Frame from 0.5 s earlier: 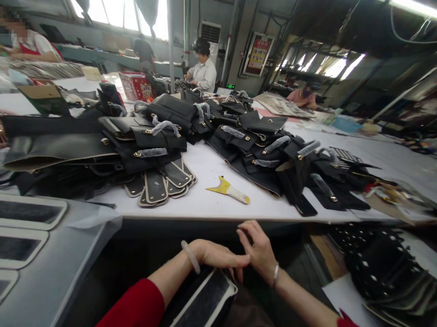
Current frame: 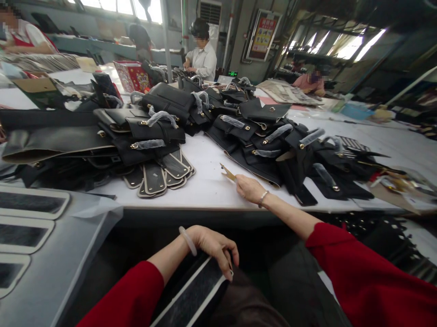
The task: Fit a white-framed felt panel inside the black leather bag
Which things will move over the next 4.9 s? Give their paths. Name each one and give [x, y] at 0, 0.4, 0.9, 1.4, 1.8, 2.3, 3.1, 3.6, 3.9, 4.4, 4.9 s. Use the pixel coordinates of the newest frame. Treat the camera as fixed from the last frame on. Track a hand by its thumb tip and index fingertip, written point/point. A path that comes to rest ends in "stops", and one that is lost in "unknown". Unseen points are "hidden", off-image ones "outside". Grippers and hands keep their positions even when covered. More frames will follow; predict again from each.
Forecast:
black leather bag: [188, 282] [189, 279] [189, 277] [191, 277] [191, 277] [188, 276] [198, 311] [206, 304] [208, 287] [208, 280] [200, 298]
white-framed felt panel: [195, 295] [198, 292] [199, 290] [201, 288] [201, 287] [199, 285] [192, 302] [199, 295] [205, 282] [210, 278] [201, 293]
yellow scraper tool: [231, 176] [261, 288] [243, 291] [238, 291] [234, 290] [227, 286] [255, 277] [224, 249] [210, 236] hidden hidden
left hand: [230, 289]/[236, 268] [228, 285]/[239, 266] [230, 283]/[243, 258] [227, 281]/[243, 254] [225, 278]/[242, 250] [226, 273]/[244, 242] [213, 251]/[219, 250] [216, 254]/[218, 267] [217, 251]/[223, 260] [214, 250]/[220, 260] [213, 256]/[213, 273]
right hand: [235, 187]/[234, 184] [260, 278]/[265, 287] [246, 281]/[248, 293] [240, 279]/[240, 292] [228, 280]/[236, 295] [222, 270]/[227, 292] [244, 285]/[233, 297] unknown

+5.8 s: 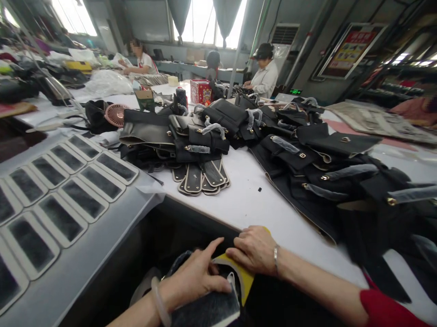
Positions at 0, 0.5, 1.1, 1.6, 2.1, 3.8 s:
black leather bag: [201, 302] [203, 297] [200, 302] [202, 311] outside hidden
white-framed felt panel: [208, 310] [216, 304] [214, 308] [212, 316] outside hidden
yellow scraper tool: [242, 270] [241, 270] [243, 279] [244, 289] [239, 312] [199, 283]
left hand: [228, 291]/[223, 240] [230, 279]/[235, 268] [229, 280]/[237, 273] [232, 281]/[241, 279] [231, 269]/[237, 291] unknown
right hand: [227, 251]/[242, 257] [220, 256]/[235, 253] [220, 260]/[235, 259] [223, 264]/[239, 267] [229, 274]/[239, 288] [195, 280]/[207, 274]

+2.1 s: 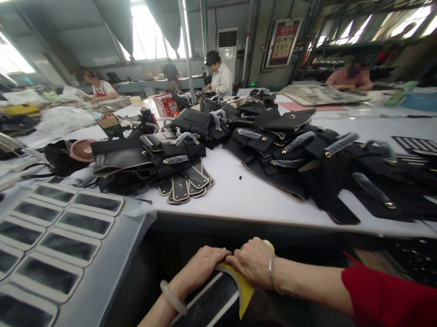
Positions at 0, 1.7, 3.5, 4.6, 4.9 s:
black leather bag: [208, 304] hidden [166, 317] [168, 322] outside
white-framed felt panel: [210, 302] hidden outside outside outside
yellow scraper tool: [243, 283] [205, 275] outside [154, 324] outside
right hand: [227, 257]/[240, 266] [200, 274]/[211, 266] outside outside/[142, 325] outside/[152, 325]

